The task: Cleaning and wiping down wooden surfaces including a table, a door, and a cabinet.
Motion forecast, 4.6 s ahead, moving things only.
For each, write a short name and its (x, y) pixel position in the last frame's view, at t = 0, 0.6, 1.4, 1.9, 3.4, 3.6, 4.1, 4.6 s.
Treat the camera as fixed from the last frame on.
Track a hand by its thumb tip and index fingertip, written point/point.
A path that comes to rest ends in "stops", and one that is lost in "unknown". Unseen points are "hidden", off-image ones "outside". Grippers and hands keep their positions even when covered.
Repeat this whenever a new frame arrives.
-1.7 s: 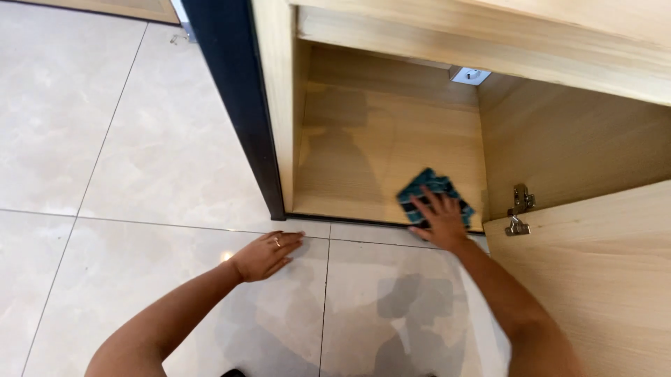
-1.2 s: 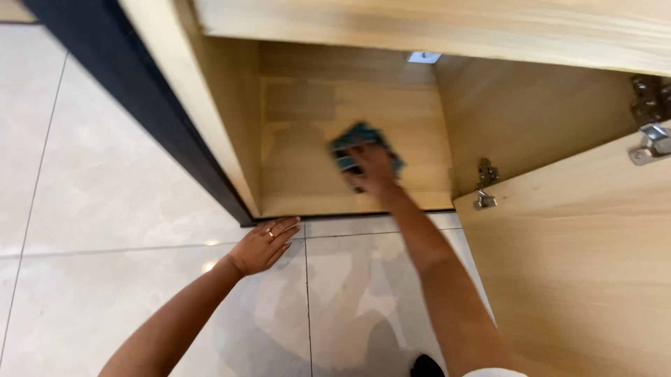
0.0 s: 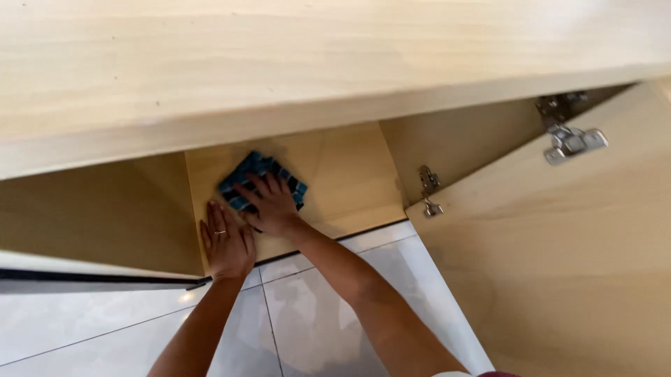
blue plaid cloth: (261, 184) (502, 157) (430, 198) (421, 122) (244, 180) (223, 225) (77, 189) (80, 142)
left hand: (251, 228)/(225, 205) (267, 218)/(249, 203) (263, 239)/(257, 216) (263, 232)/(256, 206) (149, 293)/(157, 273) (85, 259)/(93, 244) (38, 234)/(62, 228) (27, 240)/(57, 233)
right hand: (246, 216)/(241, 185) (458, 177)/(443, 150) (414, 220)/(406, 195) (377, 124)/(382, 102) (227, 202)/(224, 173) (204, 230)/(200, 215) (42, 198)/(105, 156) (69, 155)/(79, 173)

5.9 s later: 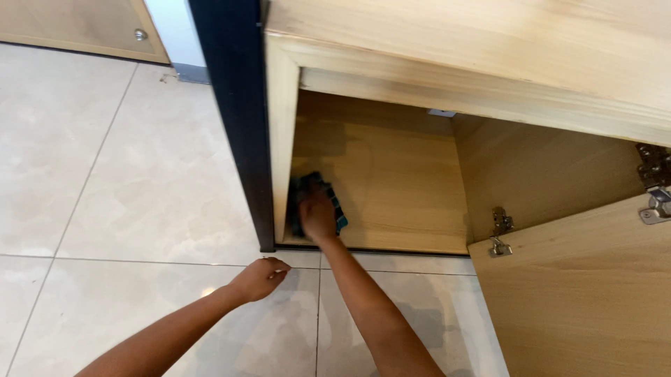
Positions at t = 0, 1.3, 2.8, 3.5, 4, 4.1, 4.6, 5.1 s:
blue plaid cloth: (318, 203) (452, 215) (427, 235) (343, 227) (350, 213) (355, 209) (380, 234) outside
left hand: (282, 274)/(287, 269) (366, 277)/(374, 242) (300, 277)/(315, 269) (281, 242)/(288, 237) (311, 211)/(324, 201) (312, 209)/(327, 206) (315, 202)/(323, 225) (309, 158)/(319, 192)
right hand: (310, 198)/(310, 197) (426, 214)/(442, 195) (410, 257)/(410, 231) (347, 227)/(344, 228) (321, 227)/(344, 203) (329, 223)/(364, 199) (378, 264)/(391, 236) outside

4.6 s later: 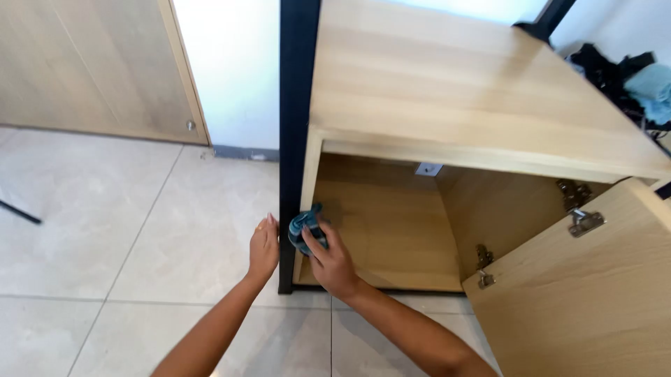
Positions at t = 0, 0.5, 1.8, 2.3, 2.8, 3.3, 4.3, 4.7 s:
blue plaid cloth: (306, 228) (489, 100) outside outside (593, 347) outside outside outside
wooden cabinet door: (582, 288) (582, 288) (568, 342) (514, 271) (447, 240) (410, 221) hidden hidden
left hand: (269, 217)/(279, 234) (255, 184)/(267, 207) (496, 308)/(485, 345) (457, 337)/(439, 357) (460, 242)/(431, 229) (482, 202)/(429, 200) (667, 249)/(651, 245) (663, 192)/(660, 179)
right hand: (309, 250)/(309, 227) (490, 93)/(493, 62) outside (556, 315)/(525, 315) (580, 284)/(540, 285) outside outside outside

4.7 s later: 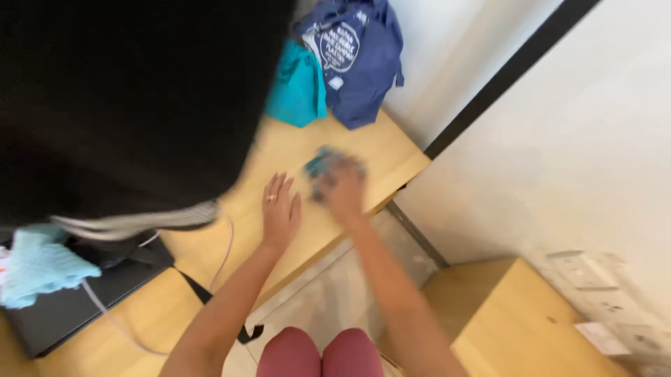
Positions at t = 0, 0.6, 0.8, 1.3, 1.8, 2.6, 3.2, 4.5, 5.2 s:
blue plaid cloth: (331, 170) (363, 154) (386, 149) (405, 163) (393, 190) (324, 188) (321, 141) (230, 116) (221, 126)
teal cloth bag: (296, 88) (296, 88) (296, 88) (296, 88) (320, 124) (275, 137) (269, 133) (299, 120) (299, 120)
left hand: (295, 199)/(290, 183) (302, 138)/(304, 128) (305, 136)/(307, 128) (313, 128)/(298, 118) (324, 125)/(298, 116) (258, 141)/(246, 137) (260, 141)/(249, 137) (179, 136)/(179, 132) (176, 127)/(178, 125)
right hand: (320, 182)/(329, 161) (351, 161)/(362, 144) (366, 151)/(384, 136) (381, 163)/(398, 150) (376, 200)/(386, 181) (320, 200)/(314, 180) (312, 148)/(312, 130) (222, 122)/(225, 104) (220, 134)/(218, 116)

